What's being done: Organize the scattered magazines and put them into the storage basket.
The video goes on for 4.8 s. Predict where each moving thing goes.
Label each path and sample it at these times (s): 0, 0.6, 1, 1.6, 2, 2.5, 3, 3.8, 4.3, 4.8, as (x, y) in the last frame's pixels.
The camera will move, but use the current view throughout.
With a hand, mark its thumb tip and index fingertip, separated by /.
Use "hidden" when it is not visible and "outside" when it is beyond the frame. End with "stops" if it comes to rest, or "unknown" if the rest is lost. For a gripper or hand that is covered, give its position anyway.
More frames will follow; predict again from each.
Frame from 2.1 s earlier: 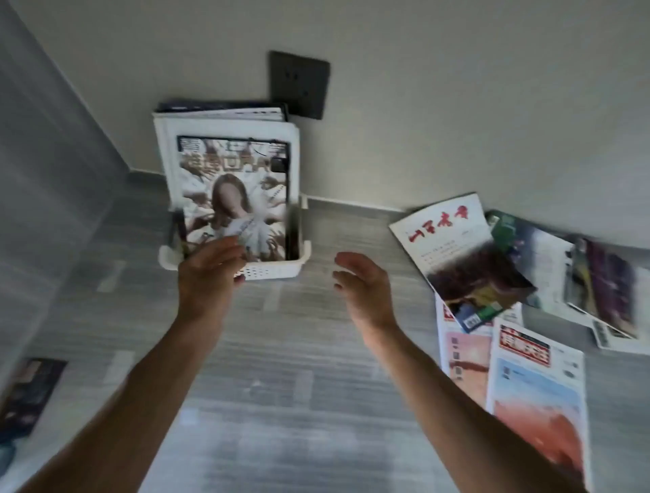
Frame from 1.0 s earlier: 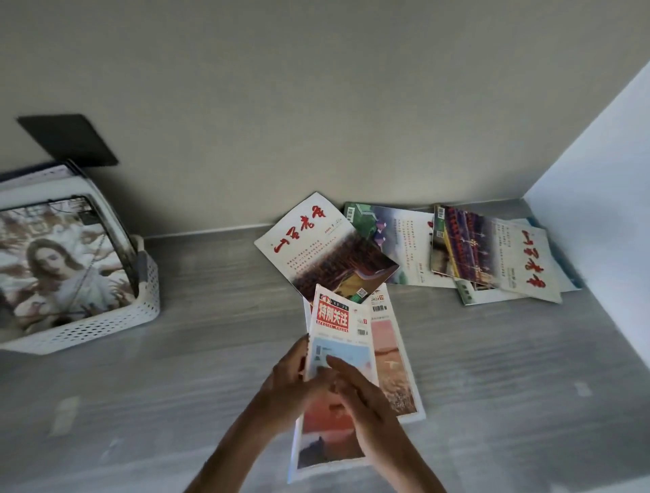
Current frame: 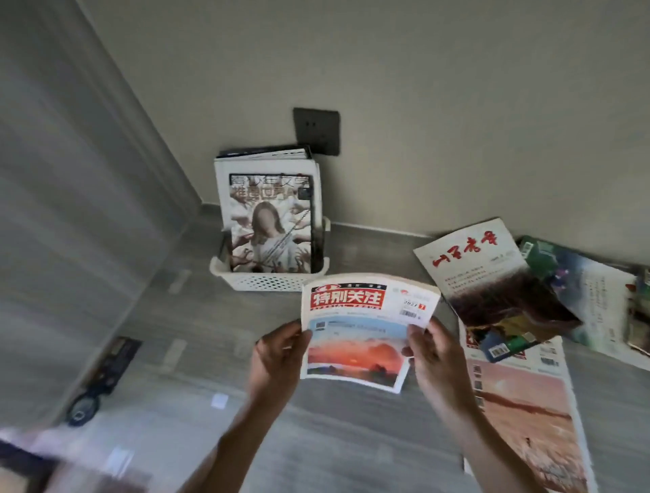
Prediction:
white perforated storage basket: (271, 266) (271, 266) (271, 266) (271, 266) (271, 266) (271, 266) (271, 266) (271, 266) (266, 289) (280, 347)
magazine with blue sky and red sunset cover: (361, 333) (250, 197) (266, 227) (266, 227) (266, 227) (266, 227) (266, 227) (266, 227) hidden hidden
magazine with pink field cover: (523, 412) (523, 412) (523, 412) (523, 412) (506, 404) (515, 404) (395, 376) (245, 193) (263, 240) (263, 240)
left hand: (307, 332)/(315, 321) (200, 206)/(201, 206) (216, 253)/(211, 246) (411, 423)/(424, 417) (446, 432)/(455, 425) (438, 421)/(445, 410) (376, 394)/(389, 382) (205, 209)/(211, 206) (243, 304)/(247, 285) (234, 287)/(213, 253)
right hand: (410, 328)/(405, 319) (291, 182)/(282, 181) (308, 245)/(313, 227) (463, 426)/(513, 410) (487, 430)/(497, 414) (476, 422)/(485, 394) (416, 416)/(448, 384) (286, 192)/(287, 197) (288, 303)/(297, 289) (306, 279)/(329, 255)

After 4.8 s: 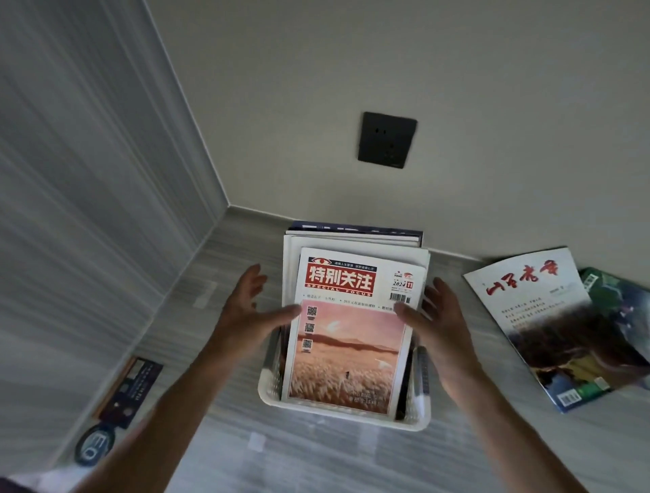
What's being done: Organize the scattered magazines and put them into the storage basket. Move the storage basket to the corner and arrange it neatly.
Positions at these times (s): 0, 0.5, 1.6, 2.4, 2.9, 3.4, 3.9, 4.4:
magazine with pink field cover: (350, 333) (353, 329) (352, 319) (370, 328) (370, 328) (370, 328) (370, 328) hidden
white magazine with brown forest cover: (554, 325) (554, 325) (554, 325) (556, 316) (558, 463) (560, 463) (361, 300) (341, 312)
stack of assorted magazines: (355, 241) (359, 271) (361, 248) (351, 238) stops
left hand: (304, 313)/(271, 267) (319, 320)/(306, 274) (329, 340)/(304, 289) (525, 440)/(530, 417) (514, 477)/(528, 456) (480, 472)/(467, 439) (284, 316)/(293, 332) (292, 338)/(293, 328)
right hand: (391, 311)/(409, 282) (394, 328)/(407, 292) (380, 339)/(412, 296) (567, 389)/(563, 375) outside outside/(615, 488) (436, 319)/(432, 321) (427, 348)/(437, 341)

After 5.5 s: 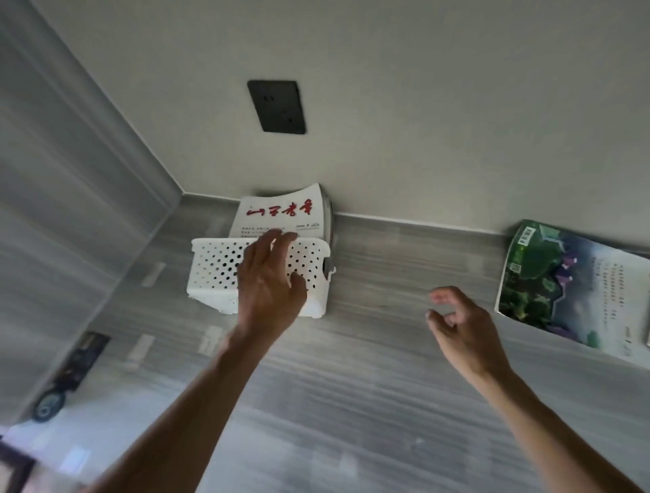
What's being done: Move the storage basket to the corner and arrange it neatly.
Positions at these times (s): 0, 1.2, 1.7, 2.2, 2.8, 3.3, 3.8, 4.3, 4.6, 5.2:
white perforated storage basket: (260, 274) (249, 328) (263, 335) (288, 270) (280, 270) stops
white magazine with brown forest cover: (282, 219) (256, 238) (245, 262) (277, 197) (278, 204) stops
white magazine with green landscape cover: (579, 290) (579, 290) (579, 290) (579, 290) (579, 290) (569, 300) (405, 377) (407, 386) (416, 336) (286, 173)
stack of assorted magazines: (323, 215) (265, 292) (262, 184) (288, 126) (277, 127) stops
left hand: (295, 277)/(288, 235) (262, 371)/(243, 333) (273, 378)/(257, 353) (304, 296)/(289, 272) (365, 361)/(366, 330) (422, 368)/(428, 357) (377, 354)/(366, 340) (360, 364)/(357, 353) (334, 345)/(345, 341) (185, 206)/(195, 206)
right hand: (420, 310)/(420, 295) (283, 244)/(301, 234) (290, 277)/(303, 233) (313, 211)/(332, 179) (454, 306)/(485, 287) (510, 319)/(502, 309) (460, 479)/(457, 461) (464, 440)/(467, 432) (460, 365)/(466, 358) (326, 189)/(321, 189)

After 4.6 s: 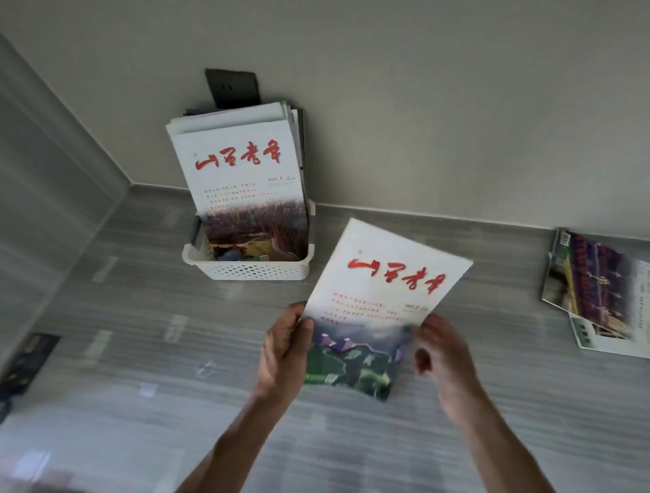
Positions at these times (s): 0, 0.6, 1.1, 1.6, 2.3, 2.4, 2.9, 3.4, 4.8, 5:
white magazine with green landscape cover: (371, 310) (244, 163) (255, 213) (255, 213) (255, 213) (255, 213) (255, 213) (255, 213) hidden hidden
white magazine with purple night scene cover: (604, 285) (604, 285) (604, 285) (604, 285) (572, 292) (534, 298) (423, 360) (381, 309) (248, 197) (248, 197)
left hand: (302, 316)/(312, 312) (149, 193)/(159, 193) (180, 219)/(168, 209) (435, 322)/(446, 301) (435, 322)/(449, 307) (409, 309)/(409, 302) (365, 406)/(370, 405) (316, 340)/(340, 331) (265, 287)/(261, 258) (403, 331)/(404, 301)
right hand: (406, 324)/(412, 319) (290, 177)/(286, 177) (303, 210)/(303, 205) (548, 325)/(564, 305) (555, 331)/(551, 316) (538, 355)/(529, 346) (470, 370)/(485, 341) (439, 339)/(436, 335) (359, 287)/(360, 271) (477, 321)/(484, 309)

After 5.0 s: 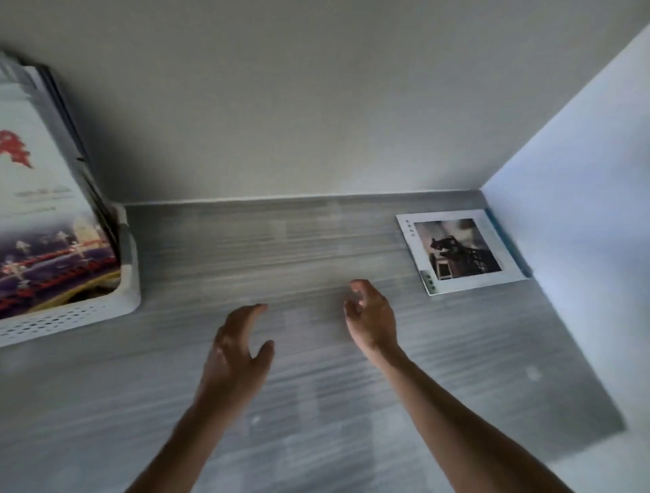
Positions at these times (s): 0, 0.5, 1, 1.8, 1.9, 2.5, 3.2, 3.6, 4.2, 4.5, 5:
white perforated storage basket: (61, 300) (61, 300) (61, 300) (61, 300) (61, 300) (61, 300) (49, 305) outside hidden hidden hidden
white magazine with green landscape cover and photo on back: (462, 250) (490, 246) (423, 325) (214, 408) (175, 403) outside outside outside outside hidden hidden
stack of assorted magazines: (56, 127) (56, 127) (56, 127) (56, 127) (56, 127) (56, 127) (56, 127) (63, 219) (69, 271) (60, 303) (104, 331)
left hand: (279, 339)/(276, 303) (337, 354)/(337, 304) (248, 342)/(235, 287) (187, 326)/(180, 313) (160, 325)/(159, 320) outside (21, 336)/(19, 331) outside outside outside outside
right hand: (355, 300)/(359, 284) (443, 284)/(437, 282) (394, 336)/(378, 331) (314, 269)/(297, 273) (290, 318)/(285, 310) outside (36, 153)/(24, 156) (33, 312)/(70, 265) (4, 432)/(39, 334) outside outside/(16, 378)

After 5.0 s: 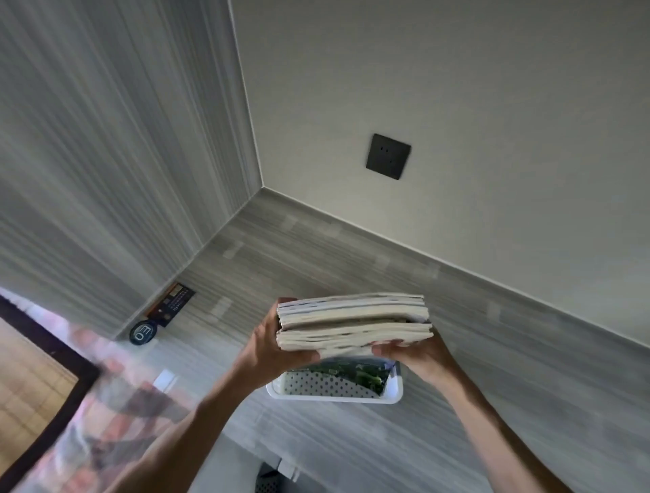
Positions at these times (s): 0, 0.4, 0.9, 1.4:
white perforated storage basket: (335, 378) (335, 378) (335, 378) (226, 334)
white magazine with green landscape cover and photo on back: (350, 354) (346, 350) (358, 349) (248, 309)
stack of assorted magazines: (352, 310) (356, 298) (359, 288) (282, 267)
left hand: (317, 357)/(302, 307) (327, 341)/(334, 257) (337, 328)/(346, 276) (217, 298)/(206, 253)
right hand: (372, 355)/(381, 318) (369, 351)/(375, 315) (346, 395)/(344, 407) (266, 346)/(268, 341)

